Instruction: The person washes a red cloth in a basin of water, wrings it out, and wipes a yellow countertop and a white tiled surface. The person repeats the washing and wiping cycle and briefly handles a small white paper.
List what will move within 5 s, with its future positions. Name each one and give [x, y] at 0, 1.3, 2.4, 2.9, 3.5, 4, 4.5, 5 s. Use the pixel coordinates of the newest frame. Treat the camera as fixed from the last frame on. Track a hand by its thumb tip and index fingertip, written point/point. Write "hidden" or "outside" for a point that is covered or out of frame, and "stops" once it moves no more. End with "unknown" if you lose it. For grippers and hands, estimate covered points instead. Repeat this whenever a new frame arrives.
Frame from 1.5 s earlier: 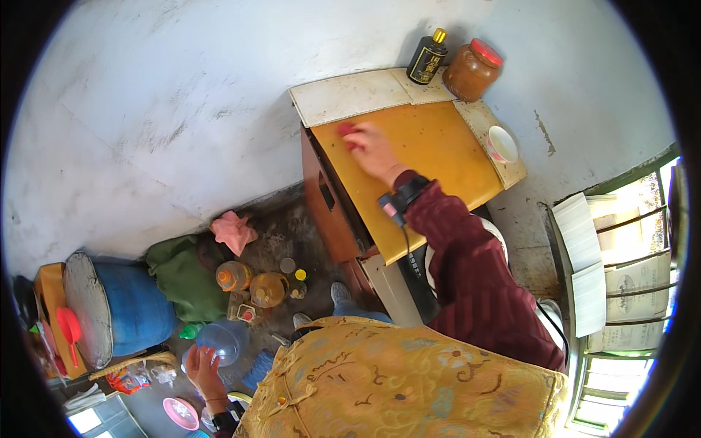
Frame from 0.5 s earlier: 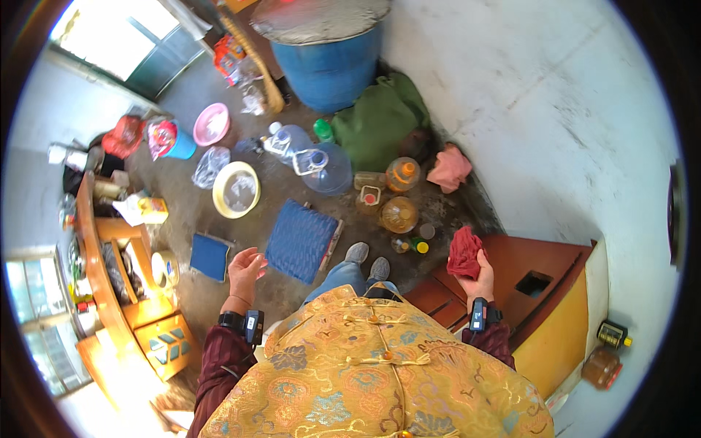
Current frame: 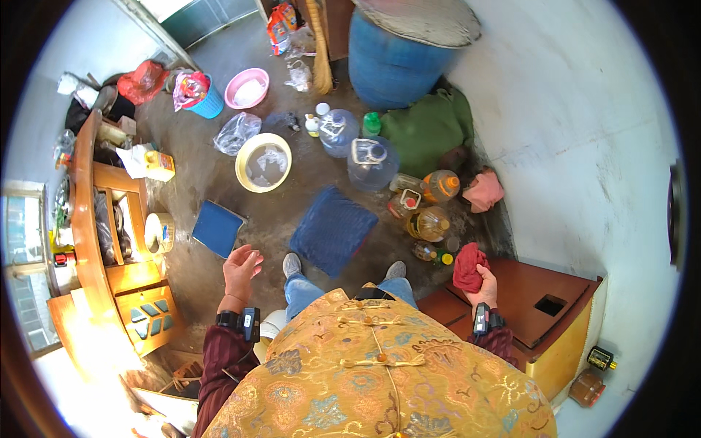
red cloth: [470, 267] [258, 185] [273, 174] [267, 170] [261, 175] [264, 179] stops
left hand: [253, 253]/[251, 246] [197, 215]/[196, 208] [254, 178]/[258, 181] [263, 179]/[266, 177] [259, 177]/[266, 176] [257, 175]/[265, 176] [261, 178]/[263, 178] [256, 177]/[256, 178]
right hand: [479, 264]/[472, 253] [256, 189]/[258, 181] [275, 180]/[272, 178] [265, 174]/[266, 175] [255, 175]/[259, 178] [263, 177]/[264, 180] [279, 164]/[282, 169] [274, 174]/[281, 161]

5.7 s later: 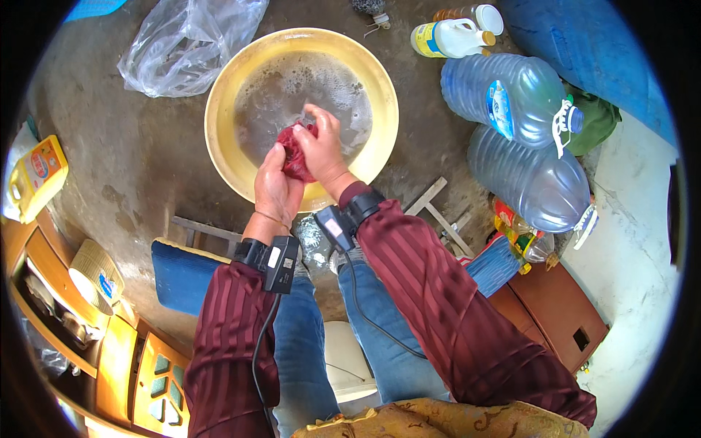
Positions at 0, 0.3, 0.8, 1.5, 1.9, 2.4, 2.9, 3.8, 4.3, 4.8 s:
red cloth: [295, 151] [291, 161] hidden hidden [323, 213] outside hidden [560, 399] [560, 369] [563, 370]
left hand: [273, 141]/[294, 132] [275, 144]/[298, 138] [287, 144]/[305, 148] [287, 158]/[306, 163] [308, 230]/[294, 181] outside unknown
right hand: [300, 124]/[306, 116] [283, 165]/[284, 148] [279, 147]/[288, 162] [295, 146]/[297, 172] [347, 252]/[336, 172] [430, 365]/[443, 341] unknown

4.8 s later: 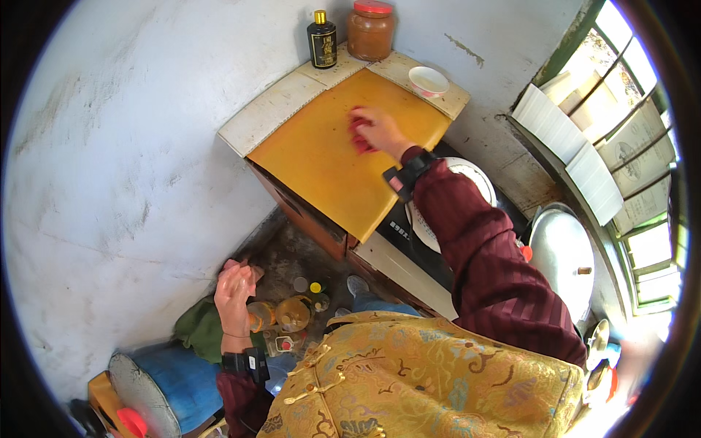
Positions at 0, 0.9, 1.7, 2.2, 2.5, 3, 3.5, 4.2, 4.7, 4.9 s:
red cloth: [360, 130] [313, 157] [318, 115] [335, 159] [379, 152] [394, 142] [363, 147] [294, 153] [350, 156] [366, 149]
left hand: [244, 279]/[239, 266] [301, 230]/[297, 200] [236, 319]/[234, 314] [234, 328]/[233, 323] [232, 333]/[232, 327] [289, 228]/[281, 202] [323, 205]/[313, 174] [319, 219]/[307, 187] [269, 275]/[267, 267] [266, 292]/[264, 284]
right hand: [355, 135]/[347, 127] [321, 153]/[312, 146] [320, 124]/[311, 117] [344, 164]/[330, 155] [385, 158]/[368, 148] [398, 151]/[385, 140] [368, 158]/[357, 150] [299, 159]/[289, 154] [355, 147]/[349, 144] [374, 135]/[367, 118]

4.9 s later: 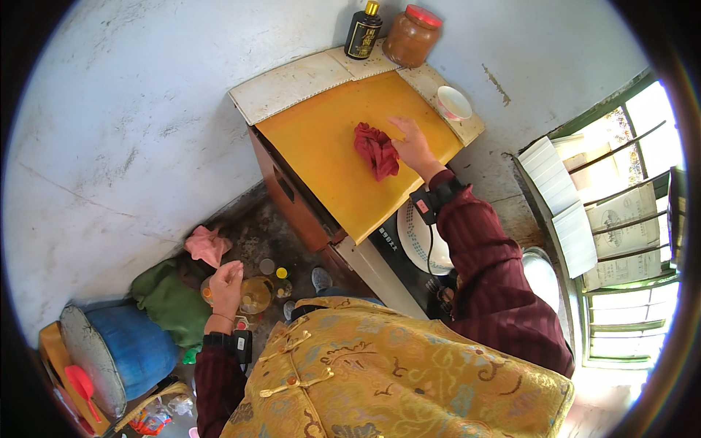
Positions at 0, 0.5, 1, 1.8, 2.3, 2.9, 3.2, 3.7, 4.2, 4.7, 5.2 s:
red cloth: [376, 150] [336, 162] [361, 200] [300, 180] [283, 156] [338, 126] [374, 114] [372, 100] [324, 108] [274, 133] [278, 146]
left hand: [240, 272]/[238, 262] [318, 236]/[328, 207] [327, 225]/[337, 214] [335, 238]/[349, 227] stops
right hand: [388, 139]/[386, 121] [345, 180]/[333, 157] [372, 210]/[358, 200] [308, 185]/[297, 182] [287, 158]/[279, 151] [338, 128]/[335, 124] [374, 103]/[373, 100] [365, 92]/[364, 87] [328, 108]/[324, 99] [286, 132]/[281, 130] [282, 136]/[276, 134]

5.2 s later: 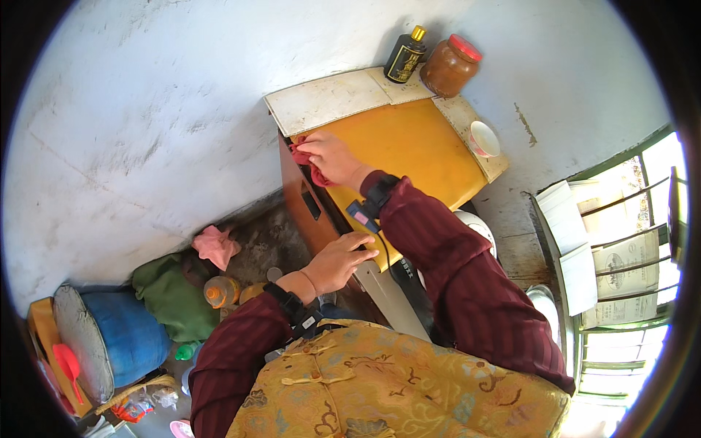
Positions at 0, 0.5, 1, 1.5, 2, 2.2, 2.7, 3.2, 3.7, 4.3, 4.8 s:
red cloth: [309, 161] [340, 193] [370, 206] [350, 198] [364, 216] [392, 253] [377, 164] [410, 214] [377, 246] [378, 248] [392, 251]
left hand: [356, 265]/[376, 253] [354, 271]/[374, 255] [328, 196]/[338, 182] [323, 194]/[336, 184] [328, 192]/[338, 183] [330, 192]/[338, 183] [337, 195]/[347, 179] stops
right hand: [316, 151]/[309, 149] [353, 184]/[344, 177] [384, 226]/[379, 217] [365, 197]/[352, 187] [381, 213]/[372, 199] [408, 250]/[398, 245] [385, 173]/[388, 161] [427, 217]/[429, 208] [392, 246]/[386, 238] [394, 256]/[382, 248] [402, 254]/[394, 248]

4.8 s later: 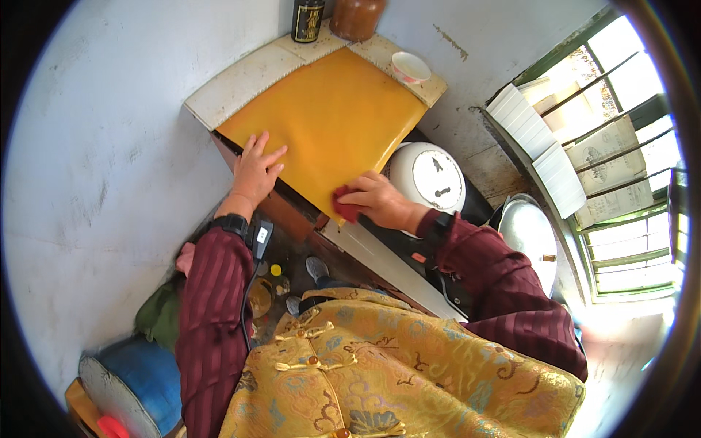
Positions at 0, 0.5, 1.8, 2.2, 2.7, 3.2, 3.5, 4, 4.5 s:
red cloth: [346, 203] [298, 126] [316, 76] [335, 61] [326, 62] [333, 56] [366, 80] [356, 87] [330, 99]
left hand: [278, 167]/[284, 148] [302, 178]/[273, 136] unknown
right hand: [359, 202]/[346, 198] [312, 133]/[302, 124] [323, 76]/[318, 72] [337, 67]/[333, 65] [328, 72]/[324, 69] [340, 61]/[338, 59] [373, 92]/[369, 83] [360, 104]/[354, 97] [341, 102]/[335, 96]

